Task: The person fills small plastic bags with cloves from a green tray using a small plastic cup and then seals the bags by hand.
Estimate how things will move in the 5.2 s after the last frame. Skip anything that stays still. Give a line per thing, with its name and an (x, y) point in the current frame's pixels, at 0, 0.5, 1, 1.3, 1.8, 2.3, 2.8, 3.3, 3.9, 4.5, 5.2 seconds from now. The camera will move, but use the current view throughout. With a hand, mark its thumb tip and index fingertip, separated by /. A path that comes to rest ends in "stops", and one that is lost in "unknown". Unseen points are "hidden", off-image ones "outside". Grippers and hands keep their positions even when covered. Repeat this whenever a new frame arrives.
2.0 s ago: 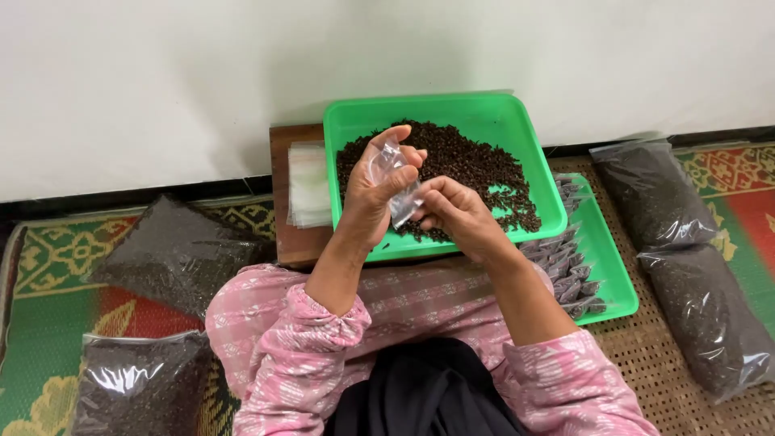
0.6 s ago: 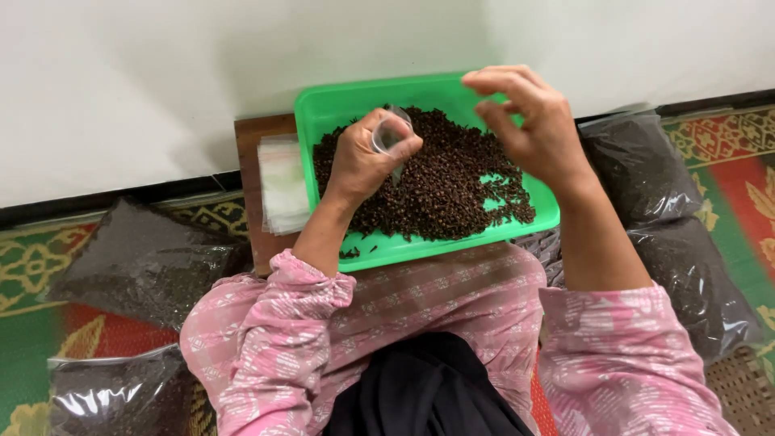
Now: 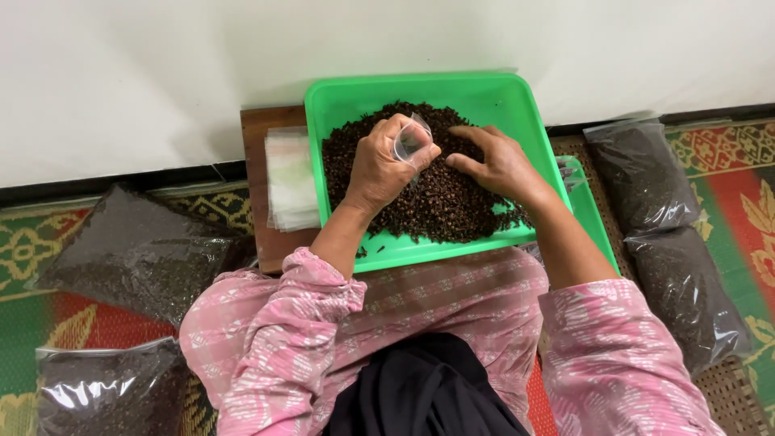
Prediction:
left hand: (442, 151)/(426, 146) (434, 150)/(408, 153) (427, 153)/(406, 146) (430, 157)/(410, 136) (433, 154)/(406, 151) (433, 149)/(404, 150) (426, 153)/(402, 143) (429, 155)/(412, 139) (436, 159)/(422, 132) (439, 154)/(411, 136) (435, 158)/(409, 137)
right hand: (450, 160)/(452, 130) (470, 146)/(469, 137) (412, 138)/(411, 124) (428, 110)/(412, 113) (428, 157)/(430, 138) (463, 146)/(459, 136) (417, 128)/(405, 114) (425, 152)/(439, 157) (452, 122)/(430, 99) (457, 199)/(448, 171) (426, 140)/(418, 135)

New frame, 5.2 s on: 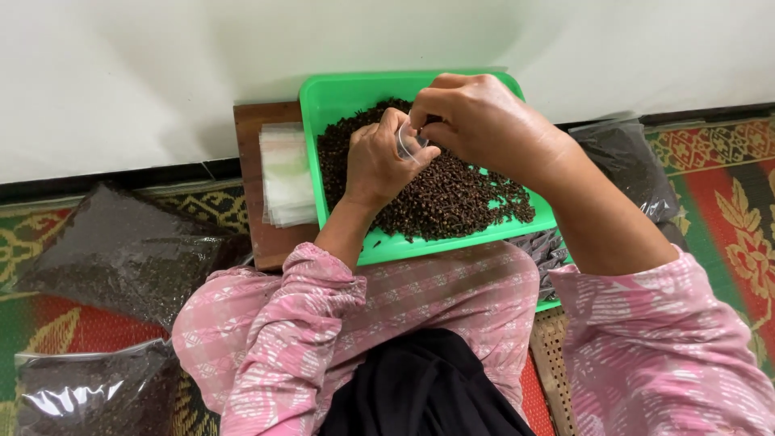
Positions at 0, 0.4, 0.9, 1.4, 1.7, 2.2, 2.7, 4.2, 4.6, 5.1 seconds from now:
right hand: (428, 133)/(420, 127) (449, 142)/(441, 119) (455, 186)/(450, 173) (455, 123)/(447, 102) (421, 135)/(412, 120) (481, 205)/(484, 158) (448, 190)/(445, 176) (454, 195)/(449, 182) (439, 130)/(432, 115) (467, 153)/(457, 137)

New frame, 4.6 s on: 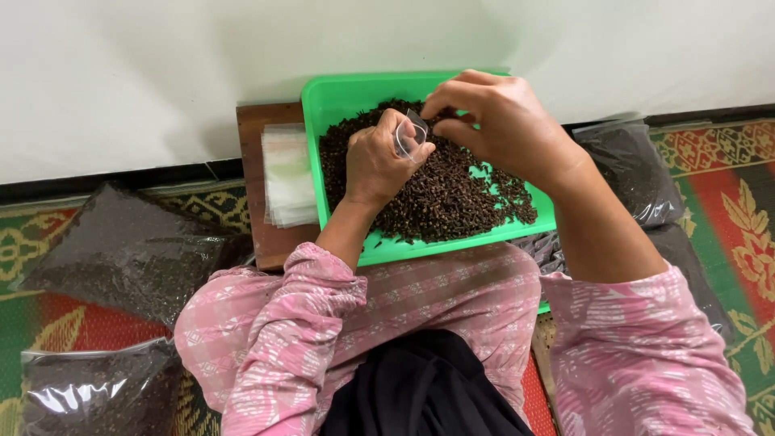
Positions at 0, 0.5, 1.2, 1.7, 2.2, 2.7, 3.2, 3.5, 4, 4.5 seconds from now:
right hand: (437, 130)/(430, 115) (466, 153)/(457, 137) (450, 200)/(442, 179) (444, 132)/(437, 124) (513, 134)/(498, 125) (521, 186)/(518, 168) (517, 210)/(512, 188) (473, 201)/(466, 170) (467, 134)/(460, 116) (460, 134)/(448, 118)

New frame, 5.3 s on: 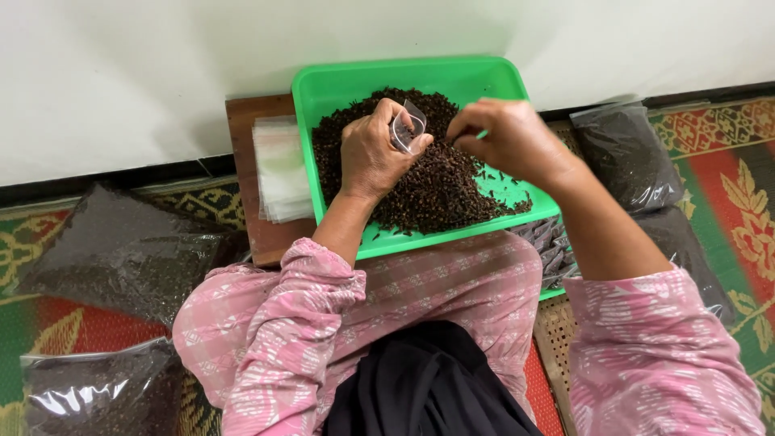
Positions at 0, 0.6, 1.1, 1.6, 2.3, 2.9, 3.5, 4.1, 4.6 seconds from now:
right hand: (460, 146)/(457, 137) (465, 119)/(453, 101) (459, 201)/(457, 156) (450, 158)/(445, 149) (470, 121)/(457, 100) (445, 169)/(435, 149) (432, 126)/(420, 111) (481, 180)/(477, 166) (446, 143)/(439, 120)

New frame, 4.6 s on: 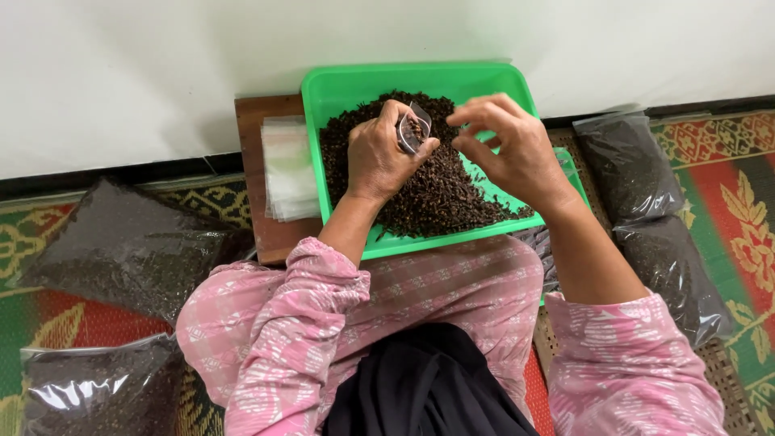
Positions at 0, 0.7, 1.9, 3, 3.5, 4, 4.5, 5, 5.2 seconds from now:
small clear zip bag: (413, 131) (433, 118) (433, 131) (404, 116) (417, 114) (445, 96) (434, 100) (409, 82) (414, 83)
left hand: (434, 143)/(412, 121) (459, 163)/(421, 85) (444, 163)/(440, 115) (432, 141)/(419, 107) (431, 151)/(426, 122) (440, 143)/(435, 129) (432, 133)/(426, 119) (419, 110)/(408, 101) (421, 111)/(411, 104)
right hand: (455, 141)/(449, 118) (464, 109)/(467, 104) (467, 128)/(450, 125) (491, 140)/(478, 128) (444, 101)/(435, 82) (475, 72)/(462, 78) (467, 80)/(453, 80) (425, 127)/(423, 99) (434, 114)/(432, 85)

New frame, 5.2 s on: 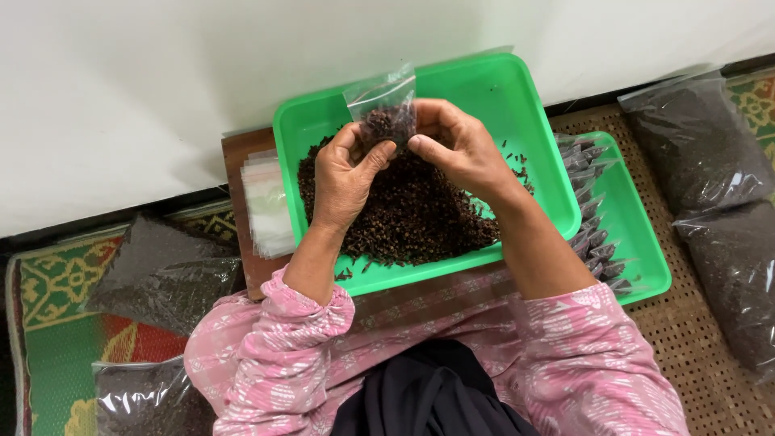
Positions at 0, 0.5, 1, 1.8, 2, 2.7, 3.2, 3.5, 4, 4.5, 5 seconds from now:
small clear zip bag: (384, 115) (400, 126) (398, 144) (391, 148) (393, 148) (396, 152) stops
right hand: (409, 143)/(405, 113) (416, 135)/(412, 114) (417, 132)/(413, 123) (416, 136)/(416, 130) (416, 135)/(417, 133) (411, 143)/(411, 139) (408, 144)/(409, 141) (412, 141)/(413, 139) (410, 142)/(413, 143) (409, 144)/(413, 146) (406, 146)/(408, 148)

